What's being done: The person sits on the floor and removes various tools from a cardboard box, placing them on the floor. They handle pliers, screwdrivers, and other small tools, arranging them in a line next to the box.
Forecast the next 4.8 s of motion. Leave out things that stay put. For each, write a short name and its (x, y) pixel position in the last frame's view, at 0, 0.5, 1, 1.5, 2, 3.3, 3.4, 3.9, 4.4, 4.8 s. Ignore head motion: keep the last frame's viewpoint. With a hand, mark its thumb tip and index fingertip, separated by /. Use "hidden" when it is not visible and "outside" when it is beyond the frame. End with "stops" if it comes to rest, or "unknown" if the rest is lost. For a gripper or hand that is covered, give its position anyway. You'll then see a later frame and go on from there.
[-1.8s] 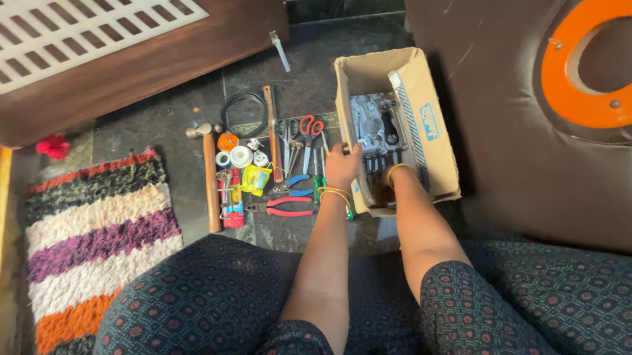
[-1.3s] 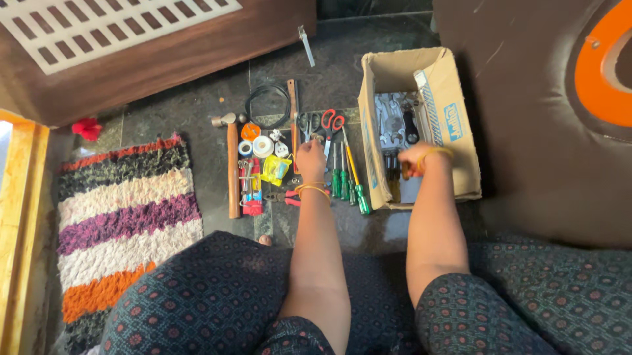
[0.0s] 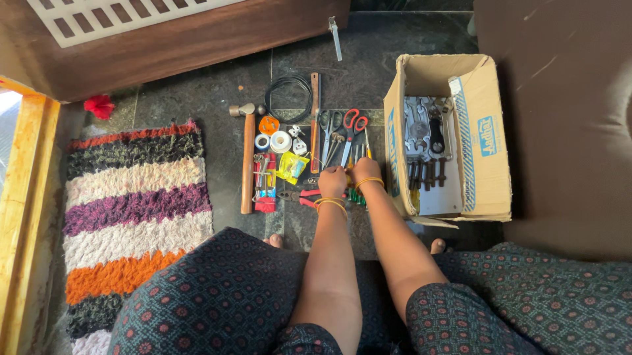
yellow-handled screwdriver: hidden hidden hidden hidden hidden (346, 141) (335, 152) (330, 166) (344, 169) (349, 166)
left hand: (340, 167)/(340, 168) (343, 168)/(342, 169) (348, 163)/(348, 166) (366, 132)/(363, 135) (400, 141)/(384, 111) (329, 148)/(332, 152) (327, 150)/(327, 155) (333, 171)/(332, 170) (341, 173)/(340, 171) (344, 179)/(341, 173)
right hand: (345, 172)/(358, 171) (348, 173)/(357, 171) (354, 164)/(361, 164) (439, 149)/(441, 155) (413, 199)/(418, 198) (342, 143)/(344, 148) (332, 155)/(335, 159) (343, 172)/(349, 167) (347, 174)/(359, 170) (358, 169)/(361, 167)

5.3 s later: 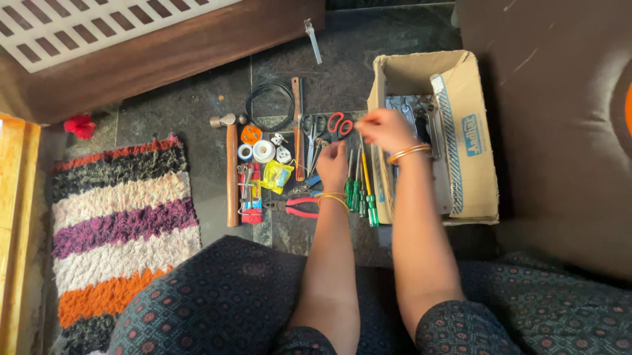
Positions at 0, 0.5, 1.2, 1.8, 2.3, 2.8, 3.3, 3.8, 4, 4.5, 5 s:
open cardboard box: (433, 138) (439, 132) (436, 134) (436, 134) (436, 134) (436, 134) (441, 127) (437, 129) stops
yellow-handled screwdriver: hidden hidden (424, 162) (340, 166) (340, 175) (340, 170) (340, 165) stops
slim yellow tester screwdriver: hidden hidden hidden hidden hidden hidden hidden hidden hidden (424, 167) (333, 155)
left hand: (343, 142)/(341, 145) (390, 165)/(378, 143) (374, 141)/(374, 151) (338, 162)/(336, 162) (333, 167)/(331, 167) (339, 156)/(337, 160) (397, 155)/(377, 127) (387, 152)/(372, 133) (389, 152)/(373, 133) (376, 144)/(377, 148) (316, 153)/(322, 160)
right hand: (362, 128)/(363, 130) (405, 199)/(411, 202) (411, 154)/(418, 161) (337, 161)/(347, 163) (337, 166)/(348, 166) (335, 148)/(340, 150) (414, 157)/(417, 164) (401, 194)/(399, 188) (399, 192)/(400, 187) (416, 158)/(424, 161) (337, 154)/(340, 151)

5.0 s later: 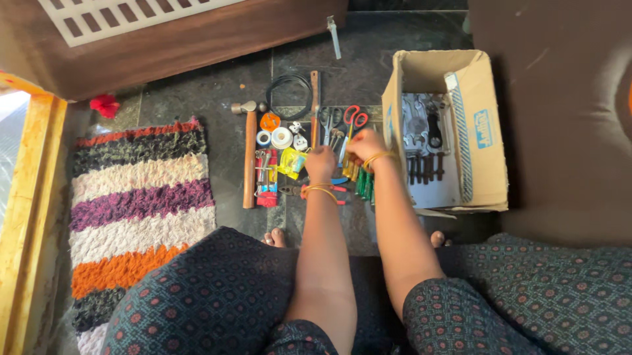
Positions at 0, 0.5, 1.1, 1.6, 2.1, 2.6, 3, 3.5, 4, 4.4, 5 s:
open cardboard box: (444, 131) (444, 131) (444, 131) (444, 131) (457, 129) stops
translucent yellow tester screwdriver: hidden hidden hidden hidden hidden hidden (440, 126) (345, 140) (347, 149) (346, 148) (350, 145)
left hand: (328, 147)/(332, 154) (335, 161)/(335, 161) (334, 156)/(333, 155) (407, 138)/(389, 128) (408, 164)/(393, 154) (409, 161)/(397, 156) (403, 147)/(394, 150) (327, 151)/(330, 158) (337, 161)/(339, 163) (338, 162)/(338, 163) (414, 142)/(391, 127)
right hand: (348, 148)/(352, 145) (345, 154)/(349, 153) (346, 147)/(351, 145) (427, 107)/(434, 111) (401, 181)/(410, 183) (402, 186)/(411, 190) (437, 122)/(442, 132) (343, 141)/(344, 141) (348, 150)/(352, 149) (351, 148)/(352, 147) (438, 131)/(437, 133)

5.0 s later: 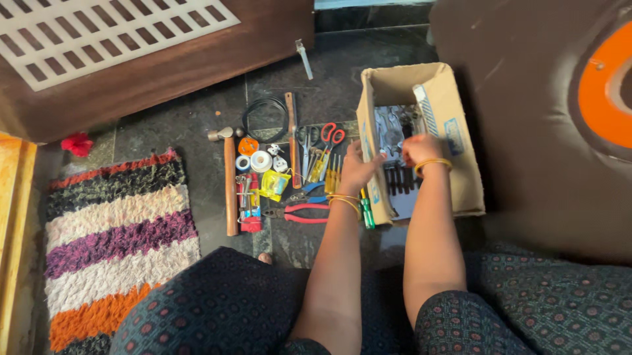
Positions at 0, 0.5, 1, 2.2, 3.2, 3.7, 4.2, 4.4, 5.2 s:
left hand: (380, 158)/(358, 145) (373, 172)/(361, 161) (374, 170)/(364, 161) (305, 156)/(309, 158) (318, 182)/(321, 184) (316, 181)/(319, 183) (372, 156)/(363, 155) (385, 179)/(371, 167) (391, 177)/(375, 169)
right hand: (403, 145)/(402, 147) (377, 186)/(380, 187) (375, 185)/(377, 191) (402, 164)/(407, 164) (327, 173)/(332, 166) (328, 169)/(329, 164) (386, 115)/(384, 112) (418, 147)/(417, 149) (411, 174)/(416, 171)

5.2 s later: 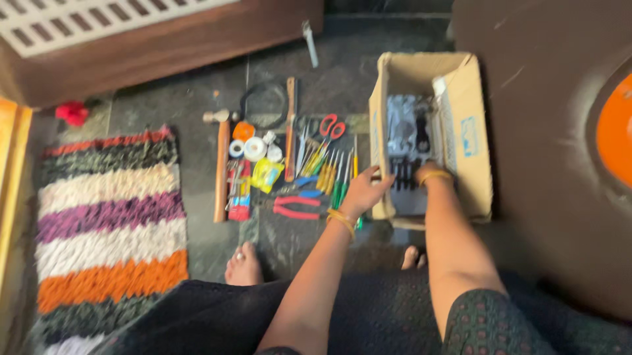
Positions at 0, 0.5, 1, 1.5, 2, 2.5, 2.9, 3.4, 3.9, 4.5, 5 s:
open cardboard box: (431, 138) (430, 134) (437, 136) (441, 135) (441, 135) (441, 135) (441, 135) (441, 135) (441, 135) (441, 135) (445, 130)
bunch of dark rusty bolts: (417, 172) (420, 151) (376, 170) (379, 180) (367, 161) (350, 149) (310, 189) (306, 198) (302, 198) (303, 205) (303, 205)
bunch of dark rusty bolts: (401, 173) (401, 173) (401, 173) (401, 173) (401, 173) (401, 173) (401, 173) (401, 173) (401, 173) (401, 173) (415, 172)
left hand: (391, 175)/(375, 165) (396, 174)/(384, 174) (412, 212)/(391, 189) (365, 212)/(364, 205) (325, 200)/(326, 197) (299, 164)/(301, 162) (280, 187)/(283, 187) (298, 209)/(300, 209) (302, 208)/(305, 206) (328, 150)/(330, 150) (419, 199)/(395, 183)
right hand: (415, 171)/(421, 168) (420, 144)/(426, 140) (380, 161)/(375, 153) (378, 170)/(383, 164) (367, 163)/(373, 156) (353, 157)/(356, 147) (320, 195)/(318, 185) (314, 205)/(314, 198) (311, 198)/(309, 196) (422, 114)/(424, 110) (423, 163)/(427, 164)

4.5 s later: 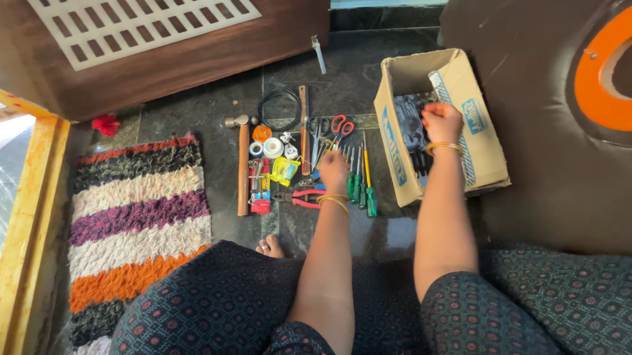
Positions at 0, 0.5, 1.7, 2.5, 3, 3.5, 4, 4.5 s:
bunch of dark rusty bolts: (421, 163) (419, 167) (426, 177) (426, 123) (322, 200) (315, 201) (320, 205) (321, 202)
left hand: (339, 148)/(340, 149) (426, 190)/(402, 177) (427, 186)/(403, 177) (426, 187)/(401, 180) (375, 216)/(370, 220) (366, 212)/(362, 216) (355, 217)/(353, 218) (358, 210)/(357, 203)
right hand: (424, 112)/(426, 109) (427, 160)/(430, 162) (428, 163)/(436, 168) (428, 121)/(431, 115) (327, 203)/(321, 198) (321, 206)/(316, 208) (335, 199)/(331, 190) (326, 203)/(323, 195)

